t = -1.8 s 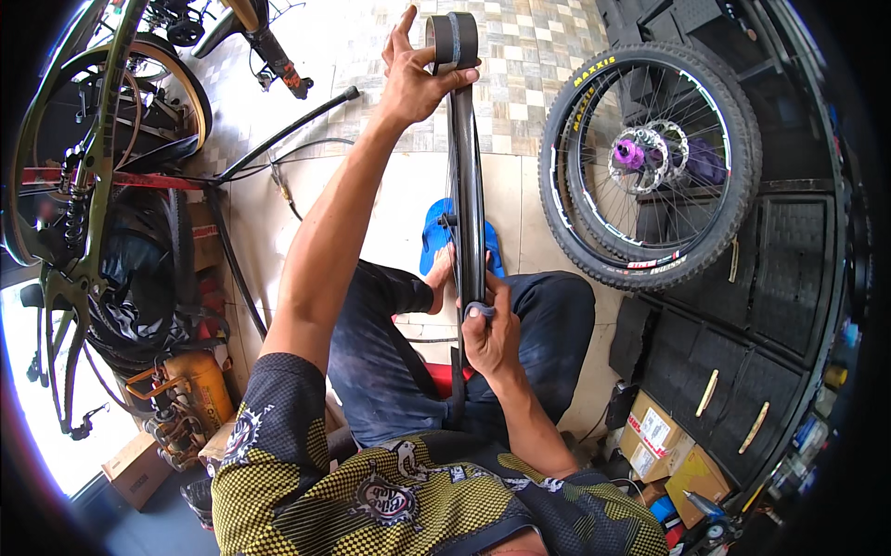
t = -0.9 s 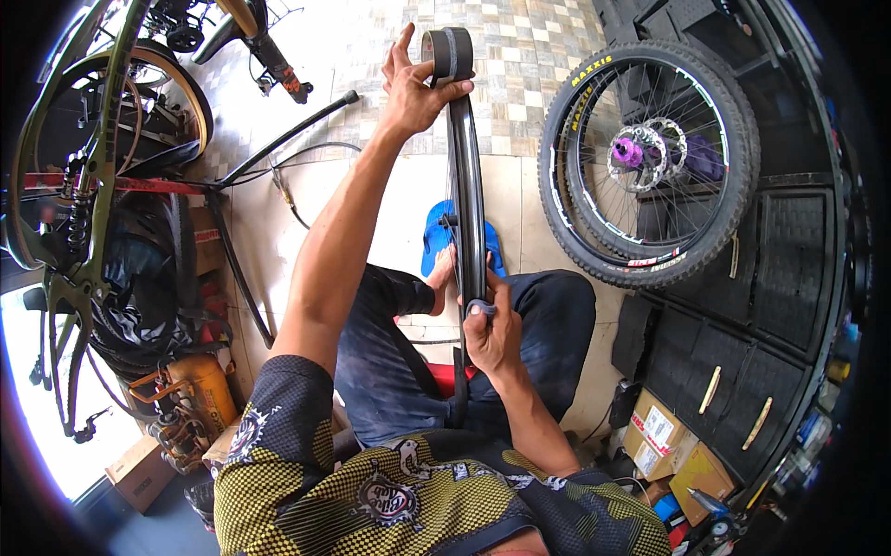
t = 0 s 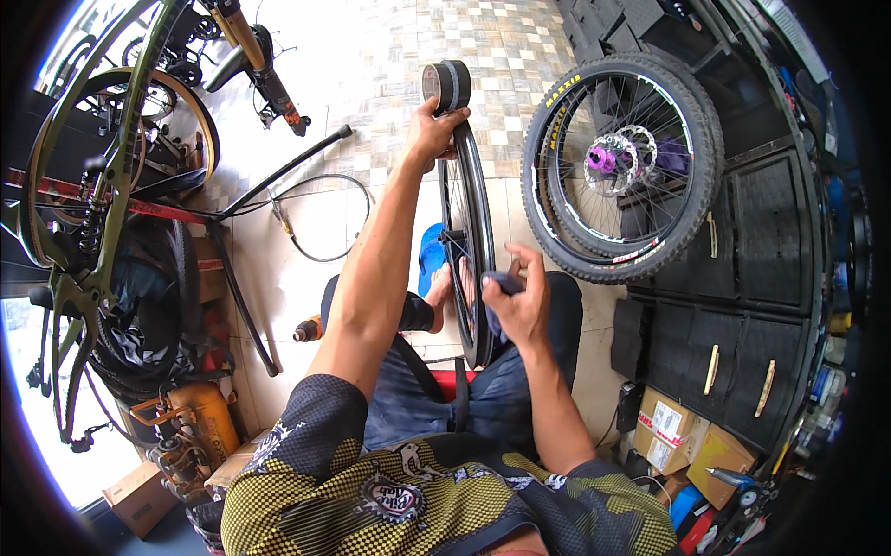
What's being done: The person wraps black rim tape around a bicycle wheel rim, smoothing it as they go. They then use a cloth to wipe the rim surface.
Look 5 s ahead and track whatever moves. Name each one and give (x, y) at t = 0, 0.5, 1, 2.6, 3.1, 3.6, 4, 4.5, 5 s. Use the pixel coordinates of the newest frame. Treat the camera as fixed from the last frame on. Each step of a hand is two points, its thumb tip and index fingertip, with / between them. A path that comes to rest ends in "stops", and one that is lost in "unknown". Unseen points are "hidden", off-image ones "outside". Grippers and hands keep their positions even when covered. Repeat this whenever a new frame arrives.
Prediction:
black tireless bicycle wheel: (465, 239) (467, 242) (456, 235) (387, 253) (406, 245) (406, 246) (406, 248) (402, 249) (416, 241)
roll of black rim tape: (445, 86) (444, 90) (435, 85) (269, 219) (323, 196) (324, 204) (332, 199) (333, 202) (253, 188)
purple-blue cloth: (498, 299) (489, 189) (495, 305) (499, 418) stops
black-handled scissors: hidden hidden hidden hidden hidden hidden (475, 230) (408, 227) (444, 211)
left hand: (468, 113)/(460, 111) (463, 116)/(456, 112) (457, 113)/(440, 104) (307, 233)/(304, 215) (363, 226)/(356, 205) (359, 233)/(354, 216) (353, 227)/(356, 213) (352, 241)/(355, 223) (250, 209)/(259, 200)
right hand: (485, 278)/(511, 244) (456, 127)/(484, 117) (477, 312)/(500, 285) unknown

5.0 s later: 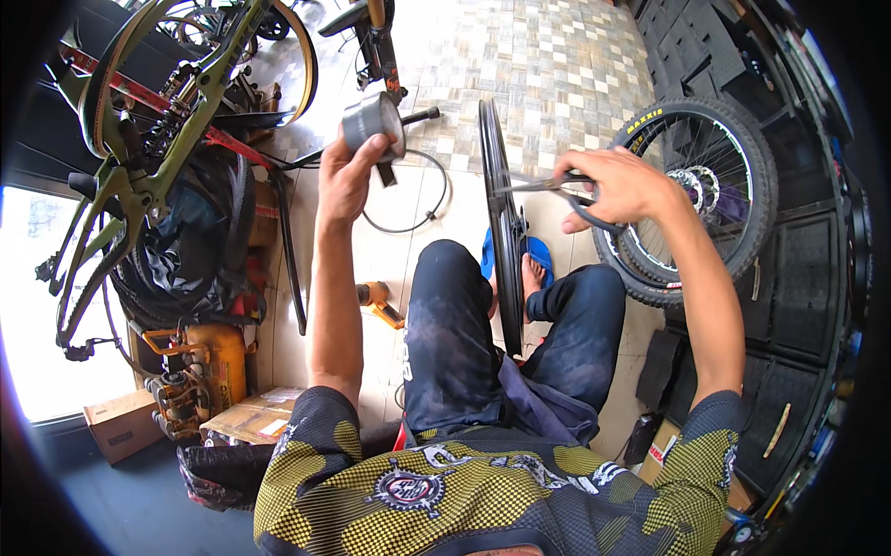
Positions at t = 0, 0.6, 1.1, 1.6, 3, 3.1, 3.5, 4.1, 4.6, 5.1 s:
black tireless bicycle wheel: (503, 227) (503, 227) (503, 227) (503, 227) (519, 223) (521, 222) (526, 225) (521, 232) (537, 235) (539, 234)
roll of black rim tape: (373, 126) (608, 329) hidden (827, 389) hidden hidden hidden hidden hidden hidden
purple-blue cloth: (546, 406) (546, 406) (546, 406) (546, 406) (546, 406) (546, 406) (538, 402) (540, 408) (602, 320) (572, 246)
black-handled scissors: (560, 192) (671, 322) hidden hidden hidden hidden hidden hidden hidden hidden
left hand: (378, 140)/(387, 135) (625, 350)/(644, 313) (590, 368)/(604, 340) (530, 286)/(532, 272) (547, 279)/(523, 240) (550, 276)/(522, 238) (534, 234)/(515, 202) (515, 186)/(504, 203) (520, 193)/(534, 220) (536, 205)/(539, 225)
right hand: (569, 233)/(568, 176) (642, 333)/(645, 312) unknown

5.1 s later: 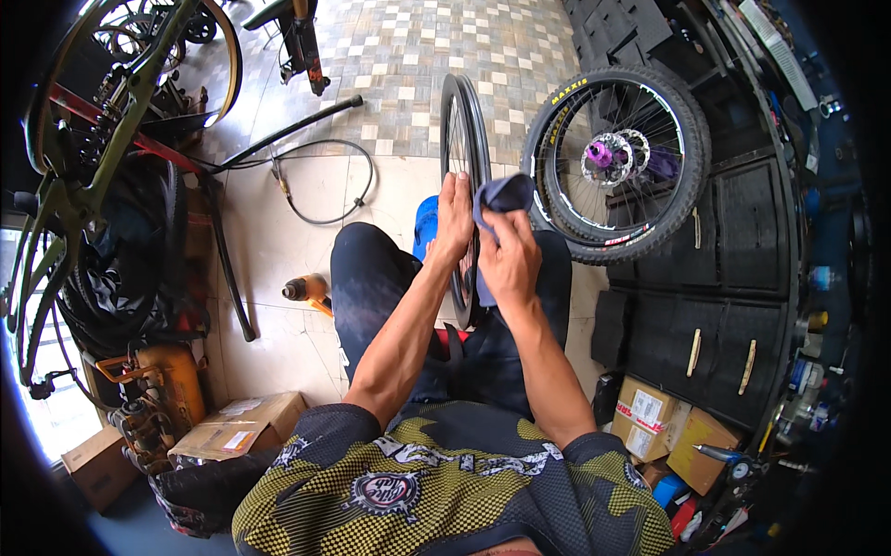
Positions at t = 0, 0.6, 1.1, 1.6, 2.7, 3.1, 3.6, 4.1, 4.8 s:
purple-blue cloth: (501, 208) (550, 166) (553, 323) (541, 327) (539, 321) (548, 289) (539, 286) (509, 224) (520, 286)
left hand: (461, 174)/(466, 193) (455, 171)/(463, 191) (468, 180)/(452, 167) (455, 155)/(440, 169) (510, 307)/(504, 302) (441, 160)/(462, 169) (458, 171)/(474, 193) (461, 164)/(470, 192) (457, 164)/(444, 125)
right hand: (485, 228)/(484, 214) (593, 166)/(589, 158) (540, 366)/(552, 349) (524, 315)/(561, 280) (545, 283)/(548, 272) (474, 240)/(481, 233) (478, 203)/(492, 202) (480, 141)/(492, 137) (527, 315)/(533, 302)

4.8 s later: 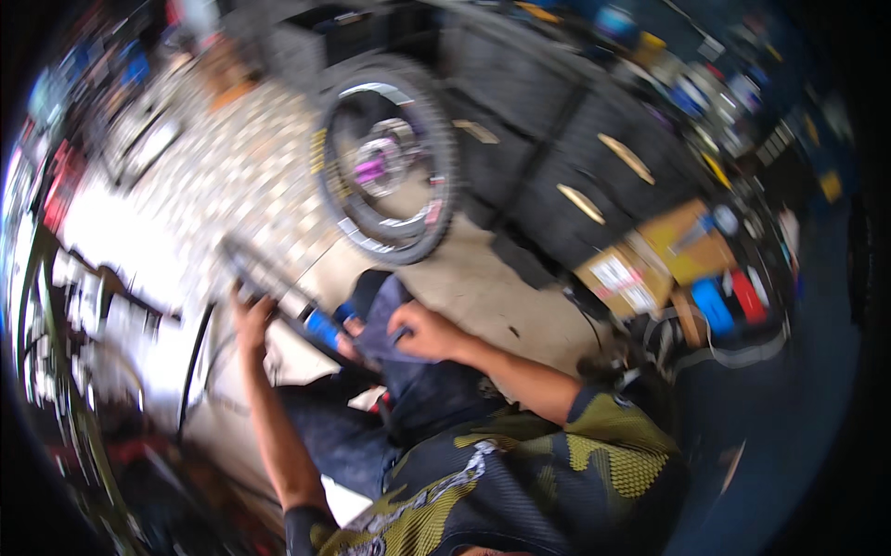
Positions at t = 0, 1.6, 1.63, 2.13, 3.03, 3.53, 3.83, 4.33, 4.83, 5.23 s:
black tireless bicycle wheel: (292, 309) (299, 307) (299, 306) (305, 304) (315, 314) (307, 306) (297, 313) (298, 308) (288, 312) (294, 316)
purple-blue cloth: (390, 322) (387, 321) (387, 319) (398, 315) (342, 338) (247, 233) (323, 319) (296, 294) (298, 294) (320, 337)
left hand: (266, 297)/(242, 280) (251, 271)/(239, 268) (251, 271)/(239, 268) (260, 257)/(257, 260) (266, 277)/(285, 267) (269, 280)/(286, 274) (268, 298)/(293, 298) (298, 320)/(316, 305) (295, 331)/(321, 318) (216, 275)/(238, 268)
right hand: (401, 340)/(395, 328) (379, 371)/(381, 361) (378, 371)/(381, 361) (382, 353)/(377, 342) (290, 289)/(288, 281) (240, 240)/(240, 234) (323, 334)/(319, 308) (287, 304)/(286, 267) (245, 281)/(254, 262) (312, 343)/(312, 318)

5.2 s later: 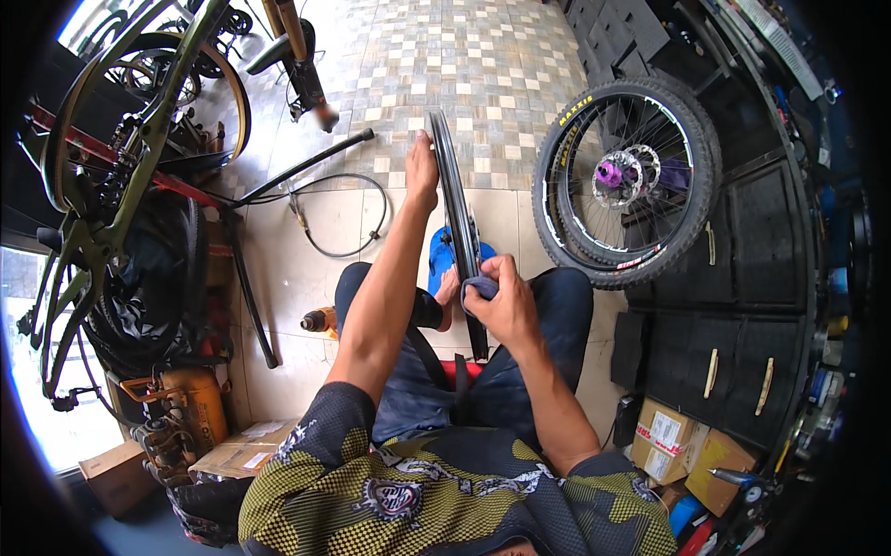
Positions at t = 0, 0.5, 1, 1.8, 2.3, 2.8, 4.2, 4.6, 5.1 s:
black tireless bicycle wheel: (461, 236) (479, 237) (483, 236) (486, 241) (469, 235) stops
purple-blue cloth: (480, 288) (485, 298) (504, 226) (497, 289) (466, 324) (485, 295) (498, 201) (496, 200) (489, 253)
left hand: (420, 133)/(443, 145) (468, 185)/(485, 205) (471, 213)/(485, 236) (450, 225)/(460, 236) (442, 155)/(474, 177) (452, 181)/(469, 199) (464, 211)/(471, 215) (457, 196)/(467, 210) (460, 136)/(483, 153)
right hand: (468, 286)/(488, 266) (474, 293)/(485, 291) (485, 182)/(502, 180) (484, 275)/(500, 230) (460, 322)/(475, 319) (471, 252)/(488, 255) (464, 132)/(480, 130) (471, 125)/(484, 125) (477, 244)/(490, 243)

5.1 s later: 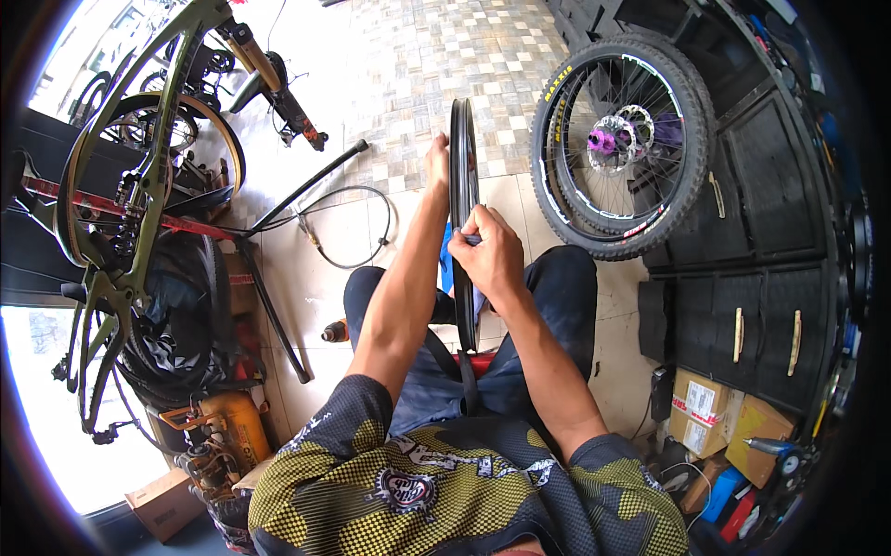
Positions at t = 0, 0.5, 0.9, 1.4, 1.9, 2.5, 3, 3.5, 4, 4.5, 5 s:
black tireless bicycle wheel: (464, 220) (474, 230) (472, 227) (476, 234) (465, 225) (471, 231) (473, 231) (452, 224) (464, 225) (470, 229) (449, 235)
purple-blue cloth: (473, 242) (501, 226) (495, 180) (504, 245) (475, 264) (499, 216) (503, 202) (453, 304) (468, 267) (496, 221) (491, 240)
left hand: (437, 131)/(463, 144) (457, 216)/(470, 216) (456, 218)/(466, 218) (454, 248)/(461, 252) (441, 137)/(470, 150) (458, 234)/(480, 231) (467, 242)/(477, 239) (412, 131)/(444, 136) (433, 174)/(451, 171) (457, 217)/(469, 215) (424, 249)/(430, 229)
right hand: (460, 235)/(472, 231) (463, 165)/(480, 162) (450, 124)/(463, 122) (473, 197)/(487, 190) (459, 228)/(466, 221) (454, 154)/(466, 148) (458, 141)/(469, 142) (440, 301)/(461, 289) (455, 260)/(470, 261) (454, 148)/(472, 143) (519, 220)/(539, 228)

